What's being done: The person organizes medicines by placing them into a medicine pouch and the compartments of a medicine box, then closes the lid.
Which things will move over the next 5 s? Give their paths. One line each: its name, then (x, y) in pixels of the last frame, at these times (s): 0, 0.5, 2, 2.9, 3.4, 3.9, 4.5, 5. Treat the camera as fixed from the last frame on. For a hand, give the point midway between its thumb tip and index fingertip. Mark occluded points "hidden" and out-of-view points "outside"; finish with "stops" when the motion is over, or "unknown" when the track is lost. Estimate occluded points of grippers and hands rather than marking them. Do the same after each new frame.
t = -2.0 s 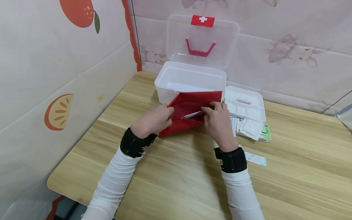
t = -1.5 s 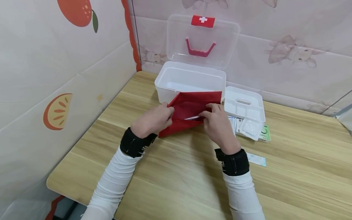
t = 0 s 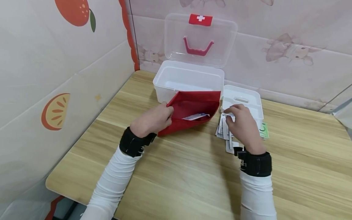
wrapped bandage with blue end: (251, 155) (251, 155) (248, 154) (248, 139) (243, 126) (231, 118) (239, 105) (239, 103)
right hand: (224, 115) (236, 120) (240, 152) (240, 131) (241, 117) (236, 116) (245, 110) (247, 107)

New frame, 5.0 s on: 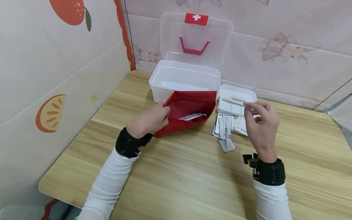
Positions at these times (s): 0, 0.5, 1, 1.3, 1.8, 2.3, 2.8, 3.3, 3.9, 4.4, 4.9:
wrapped bandage with blue end: (235, 102) (217, 105) (199, 106) (194, 108) (189, 113) (193, 116) stops
right hand: (243, 106) (225, 106) (205, 106) (201, 108) (196, 112) (203, 110) (204, 113) (196, 118) (209, 114) (219, 113) (231, 115)

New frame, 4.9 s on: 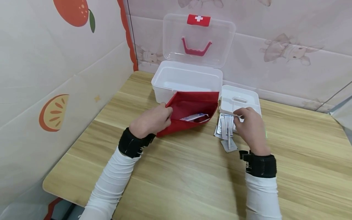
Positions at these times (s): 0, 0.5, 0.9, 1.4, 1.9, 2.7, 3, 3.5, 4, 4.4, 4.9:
metal tweezers: (229, 138) (229, 138) (229, 138) (229, 138) (229, 138) (231, 135) (232, 130) hidden hidden hidden hidden
right hand: (233, 116) (248, 120) (245, 126) (226, 138) (224, 133) (226, 134) (229, 134) (230, 129) (227, 128) (221, 132) (220, 136)

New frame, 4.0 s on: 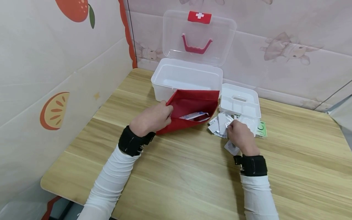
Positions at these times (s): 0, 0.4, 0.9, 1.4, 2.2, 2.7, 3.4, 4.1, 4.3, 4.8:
white wrapped bandage: (222, 123) (221, 124) (223, 124) (223, 123) (226, 124) (231, 111) (213, 108) (196, 114) stops
right hand: (227, 127) (221, 131) (219, 135) (223, 133) (226, 133) (232, 118) (216, 112) (201, 112) (201, 112) (219, 110)

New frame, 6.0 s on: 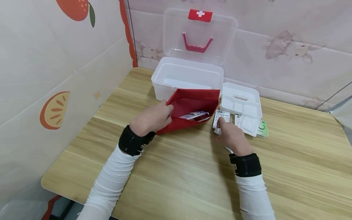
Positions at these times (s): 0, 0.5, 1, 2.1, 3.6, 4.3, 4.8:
white wrapped bandage: (220, 130) (220, 129) (220, 129) (227, 108) (199, 111) (190, 116) (191, 116)
right hand: (215, 132) (214, 132) (215, 130) (232, 109) (209, 112) (201, 114) (200, 115)

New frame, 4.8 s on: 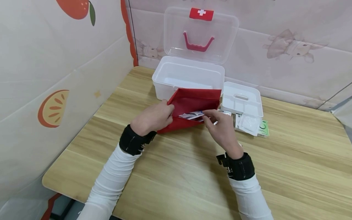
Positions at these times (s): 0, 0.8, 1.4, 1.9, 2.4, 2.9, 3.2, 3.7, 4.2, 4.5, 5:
silver pill blister pack: (225, 114) (225, 114) (225, 114) (225, 114) (222, 119) (223, 119) (223, 117) (227, 114) (232, 101) (236, 93) (222, 95)
right hand: (201, 115) (233, 111) (233, 124) (221, 128) (221, 129) (221, 129) (222, 126) (229, 119) (238, 106) (243, 102) (236, 102)

